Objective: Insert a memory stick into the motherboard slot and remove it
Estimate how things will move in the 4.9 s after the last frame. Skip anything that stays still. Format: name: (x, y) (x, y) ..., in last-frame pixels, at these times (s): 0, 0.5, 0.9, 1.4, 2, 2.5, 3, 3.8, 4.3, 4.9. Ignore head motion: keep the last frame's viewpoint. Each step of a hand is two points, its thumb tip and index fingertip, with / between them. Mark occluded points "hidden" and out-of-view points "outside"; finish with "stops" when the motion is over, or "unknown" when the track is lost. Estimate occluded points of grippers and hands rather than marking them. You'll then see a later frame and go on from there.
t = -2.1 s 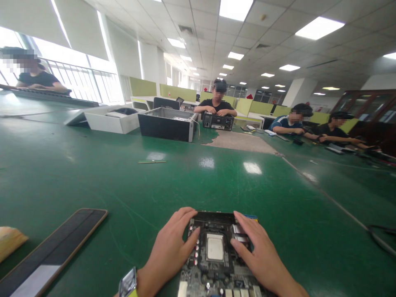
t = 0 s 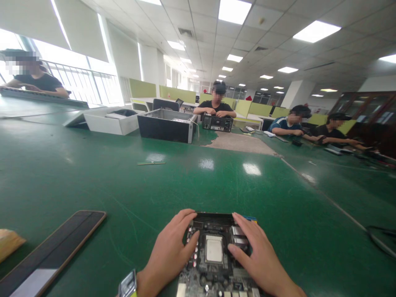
black motherboard: (218, 258) (218, 258) (218, 258) (218, 258) (218, 258) (222, 257) (224, 255) (318, 235) (327, 231) (229, 251)
left hand: (194, 232)/(198, 217) (194, 233)/(198, 221) (194, 232)/(198, 221) (193, 230)/(194, 226) (192, 229)/(194, 225) (189, 222)/(188, 218) (185, 219)/(184, 214) (187, 222)/(186, 220) (188, 223)/(188, 221) (196, 235)/(197, 209)
right hand: (232, 246)/(233, 217) (232, 245)/(235, 216) (233, 245)/(235, 217) (232, 243)/(235, 216) (233, 243)/(235, 215) (195, 289)/(189, 281) outside/(166, 289) (282, 219)/(284, 215) (296, 218)/(296, 216) outside/(209, 250)

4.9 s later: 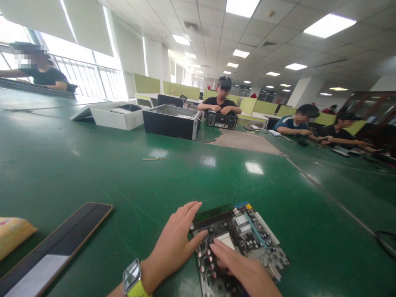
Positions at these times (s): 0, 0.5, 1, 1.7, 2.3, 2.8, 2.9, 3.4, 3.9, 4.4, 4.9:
black motherboard: (234, 248) (232, 251) (222, 259) (220, 267) stops
green memory stick: (213, 213) (213, 213) (208, 215) (210, 219) stops
left hand: (201, 231)/(202, 205) (197, 231)/(201, 205) (191, 229)/(200, 214) (194, 229)/(195, 221) (187, 226)/(195, 222) (187, 222)/(193, 219) (187, 222)/(193, 219) (187, 223)/(193, 219) (187, 222)/(192, 219) (188, 220)/(192, 218) (186, 219)/(190, 212)
right hand: outside/(214, 247) (260, 219)/(257, 217) (244, 234)/(241, 227) (237, 252)/(232, 222) (237, 251)/(233, 223) (238, 251)/(233, 224) (238, 250)/(233, 224) (237, 251)/(232, 225) (236, 251)/(232, 225) (238, 247)/(232, 223) (238, 246)/(233, 222)

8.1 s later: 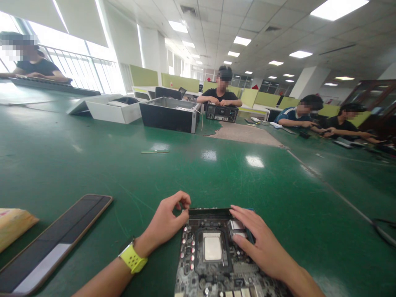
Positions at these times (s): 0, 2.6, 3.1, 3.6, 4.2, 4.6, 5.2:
black motherboard: (219, 254) hidden (282, 181) (297, 185) (290, 191) (217, 235) (212, 238)
green memory stick: (211, 211) (211, 211) (211, 211) (211, 211) (211, 211) (211, 211) (204, 199)
left hand: (185, 210)/(190, 209) (181, 195)/(180, 195) (181, 197)/(182, 199) (183, 198)/(183, 202) (187, 201)/(187, 203) (192, 210)/(195, 190) (194, 219)/(198, 202)

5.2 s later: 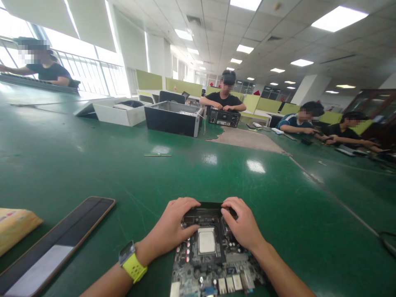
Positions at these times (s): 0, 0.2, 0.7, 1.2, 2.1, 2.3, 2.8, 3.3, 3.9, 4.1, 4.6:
left hand: (196, 225)/(200, 208) (188, 212)/(190, 207) (182, 202)/(185, 199) (185, 203)/(186, 201) stops
right hand: (225, 211)/(222, 211) (222, 216)/(215, 207) (220, 221)/(211, 209) (220, 220)/(213, 208) (222, 217)/(218, 201) (222, 216)/(218, 201) (224, 214)/(220, 201) (229, 207)/(221, 203) stops

